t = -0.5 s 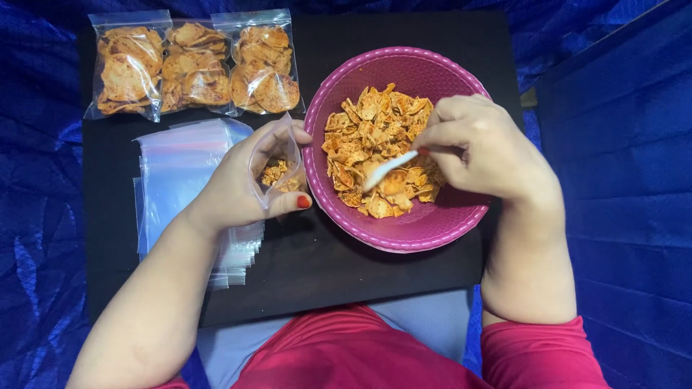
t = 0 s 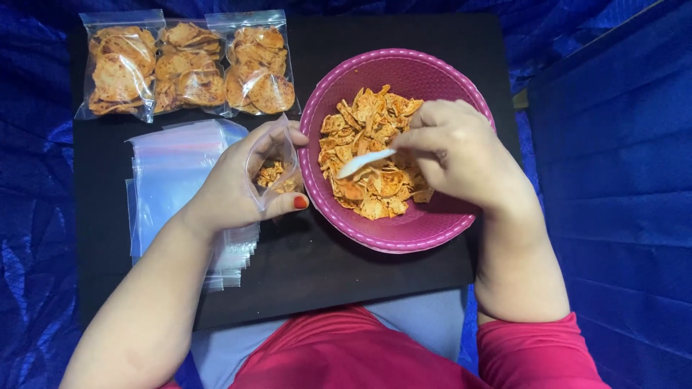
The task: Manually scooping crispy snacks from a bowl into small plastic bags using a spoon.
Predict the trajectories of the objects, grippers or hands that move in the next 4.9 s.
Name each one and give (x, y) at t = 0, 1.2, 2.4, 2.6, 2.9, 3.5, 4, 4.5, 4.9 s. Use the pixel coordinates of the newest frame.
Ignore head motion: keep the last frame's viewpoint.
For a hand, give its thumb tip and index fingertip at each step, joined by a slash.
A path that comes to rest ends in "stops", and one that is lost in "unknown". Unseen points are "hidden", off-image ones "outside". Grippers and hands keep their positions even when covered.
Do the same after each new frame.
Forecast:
white plastic spoon: (367, 160) (394, 119) (411, 134) (411, 142) (416, 144) (408, 145) (414, 152) (439, 132) (431, 139)
partly filled clear zip bag: (274, 168) (275, 169) (244, 157) (254, 157) (251, 160) (258, 162) (261, 162) stops
left hand: (306, 203)/(305, 145) (307, 202)/(305, 147) (225, 122)/(242, 106) (258, 139)/(266, 113) (234, 117)/(251, 109) (262, 142)/(273, 117) (274, 161)/(285, 123) stops
right hand: (418, 143)/(394, 144) (449, 122)/(428, 112) (462, 131)/(446, 126) (465, 135)/(446, 134) (470, 133)/(451, 131) (454, 132)/(447, 138) (460, 155)/(453, 146) (479, 137)/(466, 131) (468, 146)/(466, 161)

